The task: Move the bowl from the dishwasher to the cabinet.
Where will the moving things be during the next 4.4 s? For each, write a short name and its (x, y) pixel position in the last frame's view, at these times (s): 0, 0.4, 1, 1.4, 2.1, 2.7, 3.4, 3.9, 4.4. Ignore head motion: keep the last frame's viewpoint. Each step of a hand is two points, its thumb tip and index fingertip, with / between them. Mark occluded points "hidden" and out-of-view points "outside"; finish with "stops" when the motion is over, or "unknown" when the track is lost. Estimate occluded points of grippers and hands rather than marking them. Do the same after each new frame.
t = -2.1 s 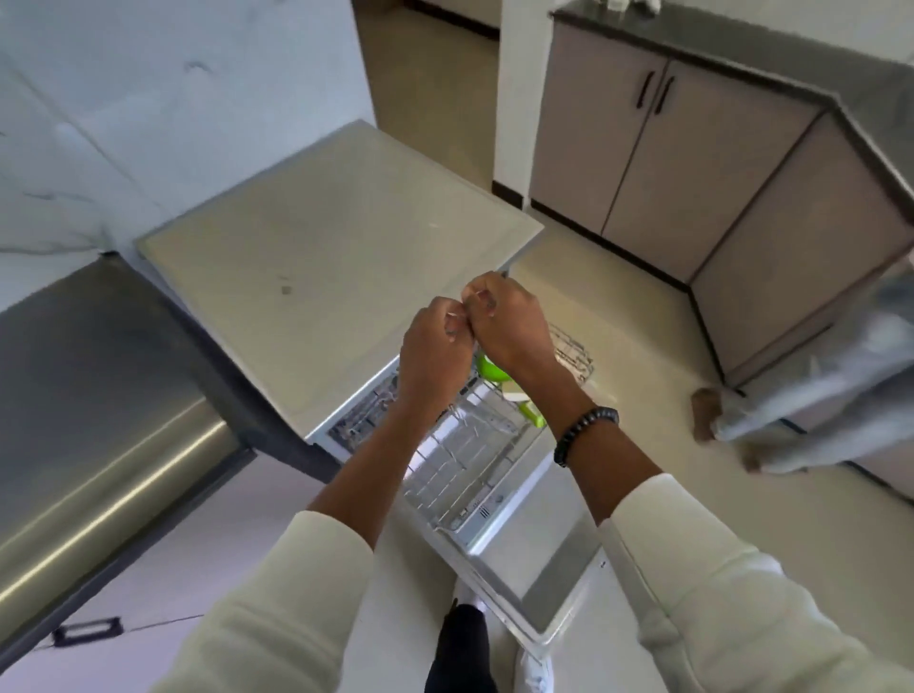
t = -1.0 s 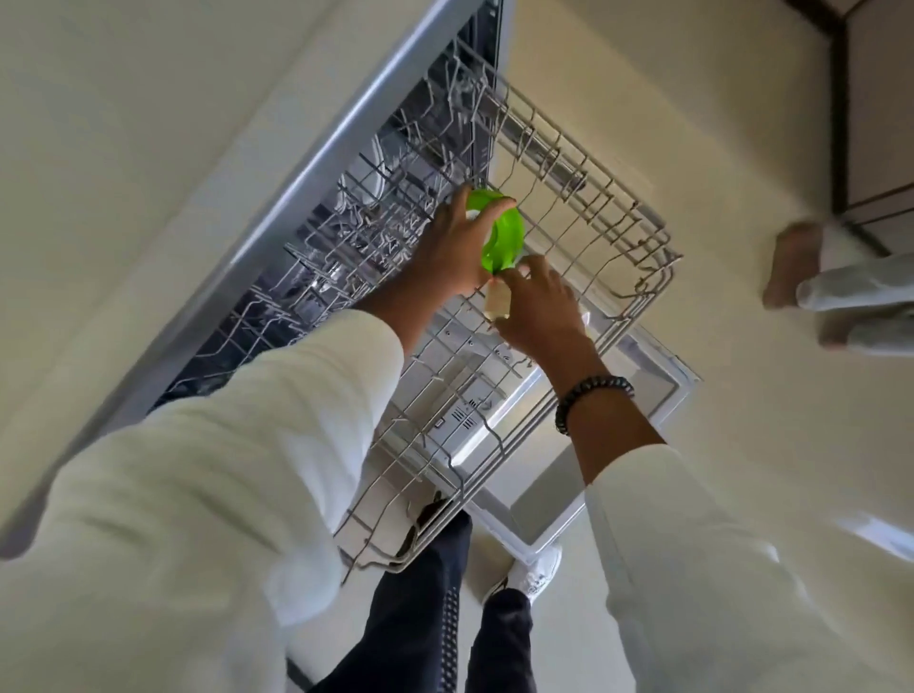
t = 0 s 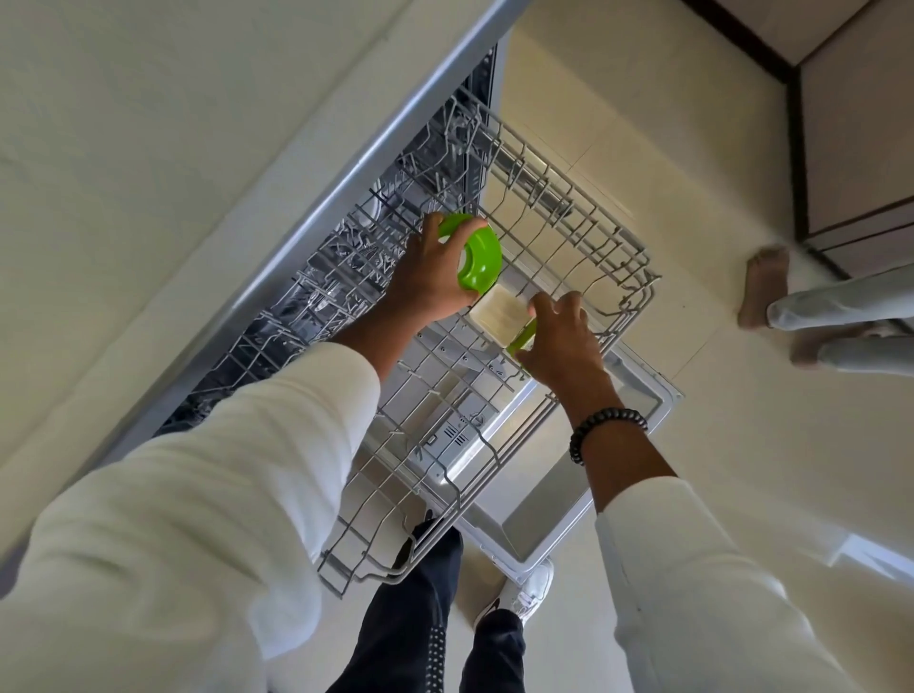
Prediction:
round green bowl: (473, 254) (469, 252) (462, 242) (459, 240) (447, 237) (460, 244) hidden hidden hidden
small square green bowl: (523, 337) (522, 346) (498, 295) (491, 310) (487, 321) (539, 288) hidden hidden hidden
small square cream bowl: (498, 316) (498, 316) (479, 310) (483, 326) hidden hidden hidden hidden hidden
left hand: (472, 298)/(480, 224) (472, 296)/(472, 218) (467, 287)/(463, 206) (462, 286)/(459, 206) (454, 282)/(450, 203) (473, 300)/(459, 188) unknown
right hand: (518, 359)/(535, 309) (529, 365)/(526, 308) (487, 309)/(495, 285) (506, 349)/(488, 296) (513, 323)/(461, 281) (541, 327)/(527, 239) unknown

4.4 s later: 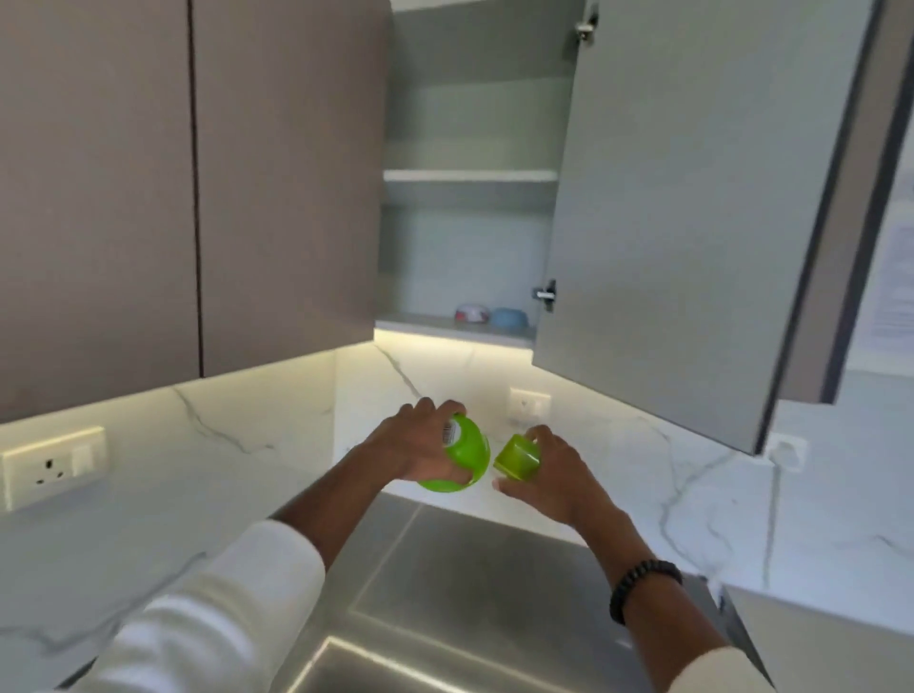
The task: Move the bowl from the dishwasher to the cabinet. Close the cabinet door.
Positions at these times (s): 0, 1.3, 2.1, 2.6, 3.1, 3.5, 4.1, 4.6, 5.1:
round green bowl: (458, 453) (479, 317) (491, 318) stops
small square green bowl: (518, 457) (495, 296) (444, 290) (436, 308) (446, 314) (443, 316) (456, 316) stops
small square cream bowl: hidden hidden (432, 298) (411, 300) (424, 311) (422, 311) (438, 310) (467, 309) (467, 309)
left hand: (472, 477)/(467, 408) (491, 324)/(484, 304) (431, 283)/(443, 293) (422, 292)/(419, 292) (431, 318)/(419, 308) (415, 308)/(420, 307) (452, 292)/(455, 293) (581, 309)/(583, 306) (816, 296)/(804, 274)
right hand: (492, 485)/(524, 442) (483, 301)/(511, 292) (429, 301)/(445, 288) (420, 312)/(433, 290) (433, 315)/(457, 312) (445, 314)/(456, 316) (468, 298)/(477, 292) (589, 311)/(597, 303) (811, 309)/(858, 270)

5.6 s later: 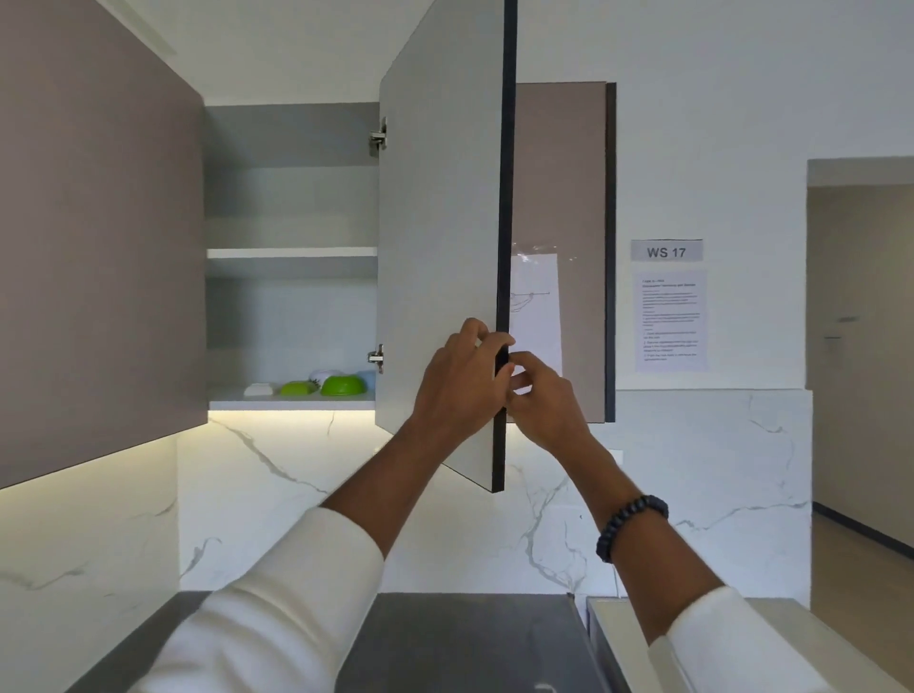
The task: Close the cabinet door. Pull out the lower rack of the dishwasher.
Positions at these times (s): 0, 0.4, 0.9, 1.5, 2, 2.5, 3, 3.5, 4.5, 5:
tall handleless taupe cabinet door: (448, 236) (339, 230) (289, 240) (297, 255) (295, 275) (295, 275) (295, 275) (295, 275) hidden hidden
left hand: (516, 358)/(505, 330) (295, 367)/(291, 332) (207, 425)/(188, 376) (228, 412)/(216, 371) (270, 423)/(259, 388) (309, 432)/(306, 401) (435, 501)/(431, 468) (545, 631)/(530, 588) outside outside
right hand: (499, 383)/(503, 360) (288, 409)/(304, 357) (245, 425)/(250, 373) (264, 431)/(256, 388) (315, 467)/(311, 423) (310, 433)/(315, 398) (438, 499)/(446, 460) (548, 610)/(548, 560) outside outside

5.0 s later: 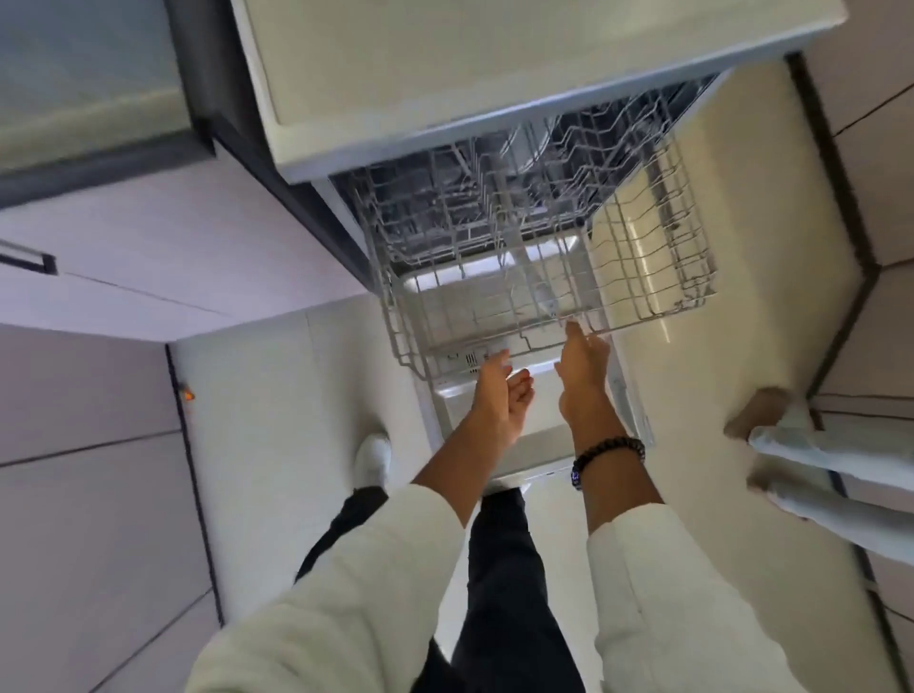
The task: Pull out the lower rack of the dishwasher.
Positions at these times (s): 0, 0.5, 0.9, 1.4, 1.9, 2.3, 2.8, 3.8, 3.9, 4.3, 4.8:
shallow wire dishwasher rack with spray arm: (536, 236) (538, 210) (513, 168) (515, 158) (460, 176) stops
wire dishwasher rack with plate tines: hidden hidden hidden hidden (500, 208) (488, 192) (494, 203) (513, 294) (516, 300) (521, 324) (521, 324)
speckled grey and tan plate pair: hidden hidden hidden hidden hidden (458, 146) (471, 177) (496, 280) (497, 289) (502, 321) (502, 321)
left hand: (516, 351)/(526, 364) (517, 296)/(512, 301) (485, 197)/(481, 196) (481, 189)/(475, 179) (493, 230)/(491, 212) (475, 237)/(468, 209) (479, 262)/(473, 238) (537, 383)/(533, 376) (540, 392)/(536, 386) (549, 414)/(544, 400) (543, 406)/(537, 391)
right hand: (566, 321)/(580, 333) (580, 273)/(566, 277) (554, 156)/(538, 165) (556, 134)/(531, 153) (507, 232)/(514, 212) (509, 231)/(503, 197) (509, 254)/(509, 234) (542, 392)/(542, 373) (544, 401)/(545, 381) (550, 421)/(552, 399) (547, 406)/(546, 391)

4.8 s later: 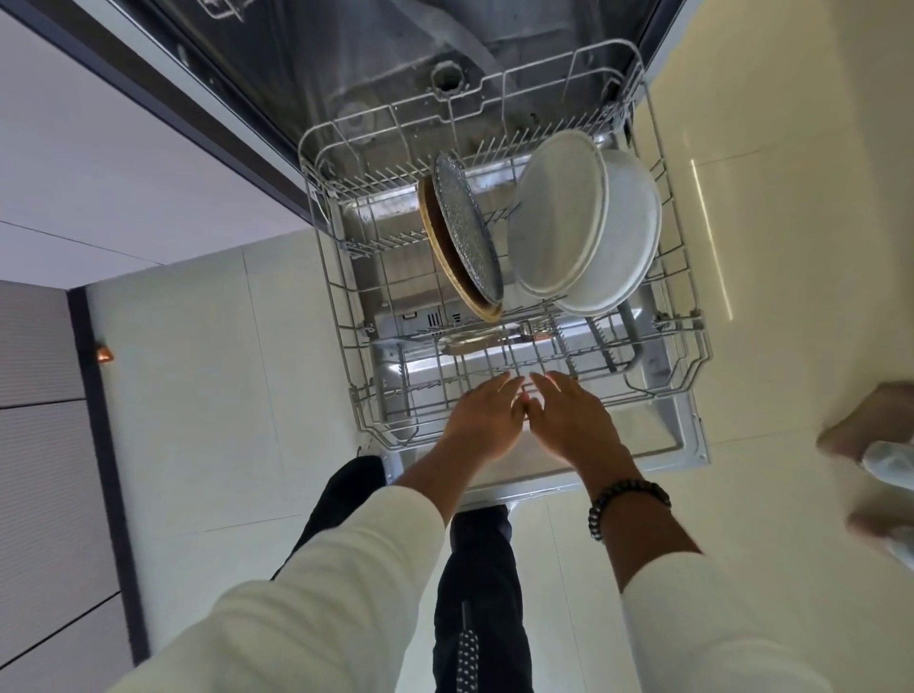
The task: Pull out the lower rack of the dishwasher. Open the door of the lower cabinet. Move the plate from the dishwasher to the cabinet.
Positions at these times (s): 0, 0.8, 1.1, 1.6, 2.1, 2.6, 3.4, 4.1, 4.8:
pale pink cabinet door with black handle: (129, 157) (129, 157) (129, 157) (129, 157) (129, 157) (7, 36) (2, 183) (106, 155) (109, 142)
left hand: (523, 397)/(519, 372) (516, 414)/(509, 384) (464, 378)/(474, 364) (24, 213)/(57, 203) outside outside outside outside (350, 408)/(361, 374)
right hand: (531, 397)/(534, 372) (523, 417)/(535, 388) (472, 379)/(487, 362) (61, 238)/(112, 223) outside outside outside outside (393, 406)/(457, 356)

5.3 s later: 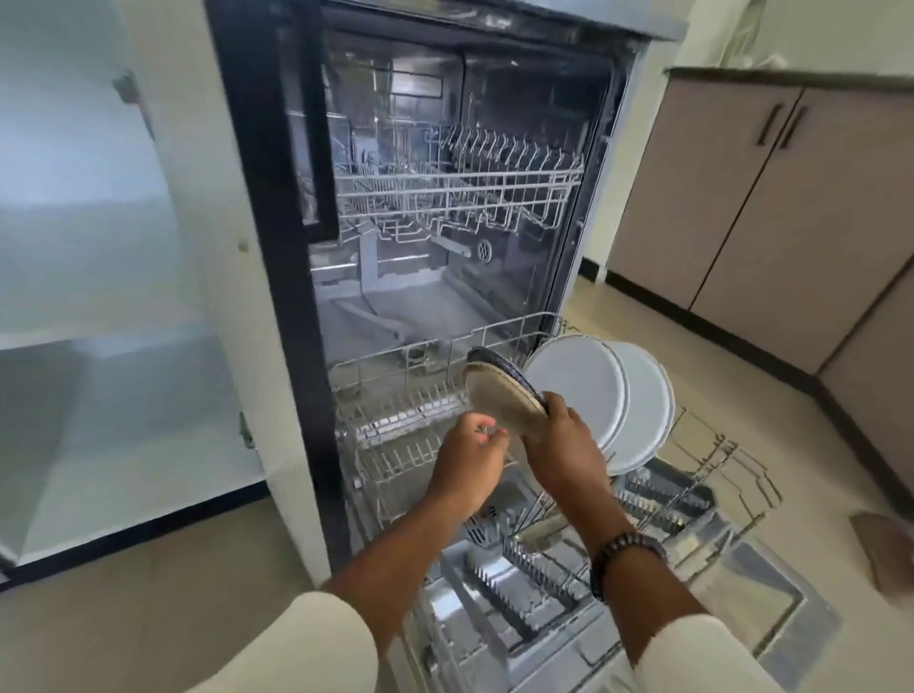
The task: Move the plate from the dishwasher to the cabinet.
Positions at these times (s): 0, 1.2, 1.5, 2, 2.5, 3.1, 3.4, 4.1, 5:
speckled grey and tan plate pair: (506, 391) (524, 424) (541, 367) (509, 195) outside outside outside (27, 241) outside
left hand: (503, 426)/(497, 419) (472, 395)/(464, 411) (490, 355)/(482, 335) (417, 147)/outside unknown
right hand: (532, 430)/(540, 399) (593, 417)/(599, 425) (615, 379)/(608, 371) (667, 207)/(653, 165) outside outside (59, 306)/(78, 294) (90, 253)/(122, 245) outside

